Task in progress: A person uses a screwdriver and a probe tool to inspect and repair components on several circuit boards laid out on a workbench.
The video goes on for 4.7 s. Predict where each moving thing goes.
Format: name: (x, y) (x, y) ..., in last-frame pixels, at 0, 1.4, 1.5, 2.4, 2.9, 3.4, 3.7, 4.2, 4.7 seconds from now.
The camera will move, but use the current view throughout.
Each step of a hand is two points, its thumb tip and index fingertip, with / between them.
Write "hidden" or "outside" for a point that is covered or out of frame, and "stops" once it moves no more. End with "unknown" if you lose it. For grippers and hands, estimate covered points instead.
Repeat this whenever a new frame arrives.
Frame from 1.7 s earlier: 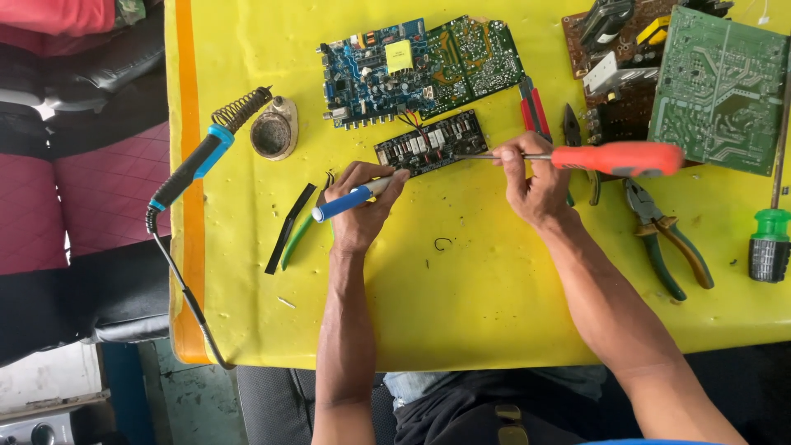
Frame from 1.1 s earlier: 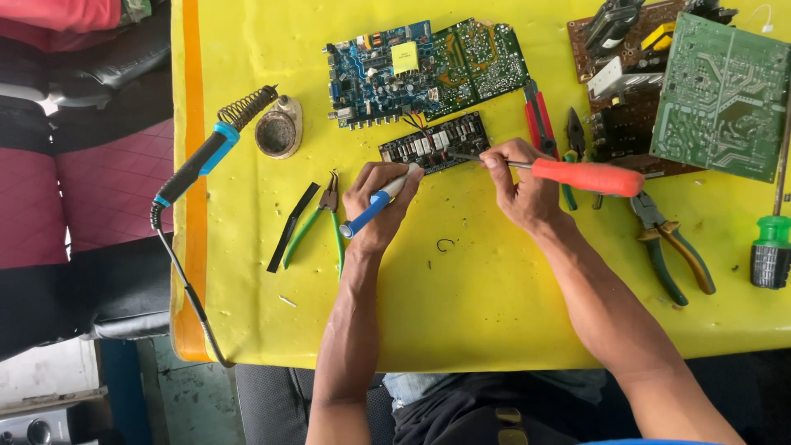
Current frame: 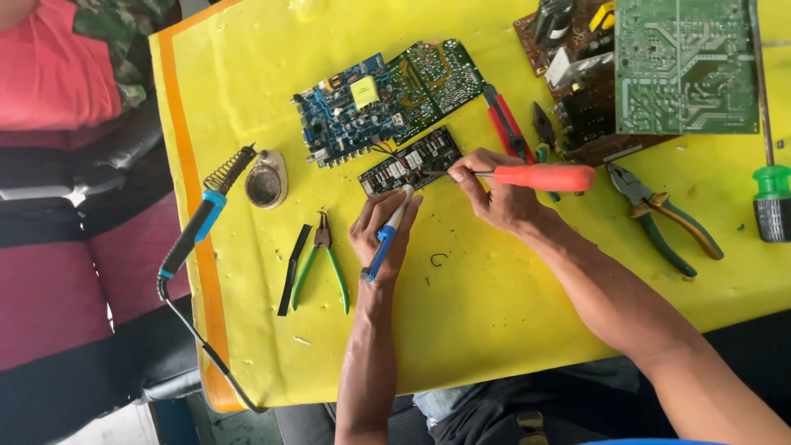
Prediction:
red-handled screwdriver: (514, 176) (520, 163) (522, 161) (522, 166) (524, 163) (526, 161) (526, 162) (538, 163) (527, 151)
blue and white pen-shaped probe tool: (388, 231) (389, 230) (388, 230) (356, 225) (353, 224) (353, 226) (356, 225) stops
left hand: (420, 199)/(407, 198) (420, 198)/(407, 196) (418, 198)/(404, 196) (386, 193)/(373, 194) (386, 194)/(373, 192) (384, 192)/(372, 192) (388, 192)/(373, 192) (387, 201)/(378, 198) (384, 207)/(380, 200)
right hand: (456, 170)/(458, 176) (460, 163)/(459, 169) (463, 160)/(460, 165) (464, 159)/(461, 166) (464, 157)/(462, 165) (465, 157)/(462, 165) (464, 158)/(461, 164) (467, 159)/(464, 164) (480, 151)/(477, 155)

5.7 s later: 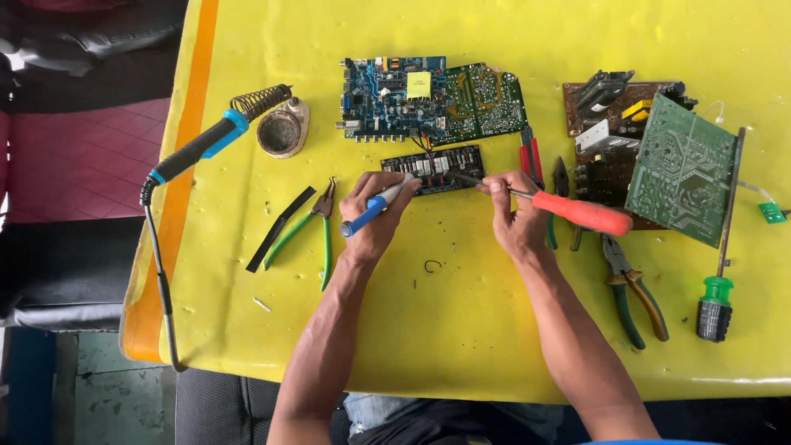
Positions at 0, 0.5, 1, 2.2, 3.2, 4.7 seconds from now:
right hand: (493, 182)/(484, 186) (494, 182)/(485, 185) (498, 180)/(488, 184) (495, 183)/(486, 187) (510, 173)/(505, 183) (510, 172)/(501, 178)

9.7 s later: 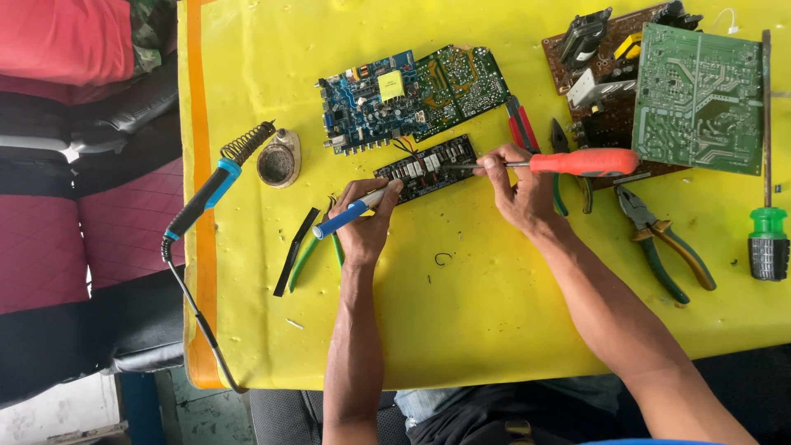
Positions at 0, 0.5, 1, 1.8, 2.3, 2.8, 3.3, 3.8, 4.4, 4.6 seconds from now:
red-handled screwdriver: (550, 162) (549, 163) (549, 163) (546, 171) (550, 169) (550, 173) (544, 179) (537, 185) (550, 173) (556, 164)

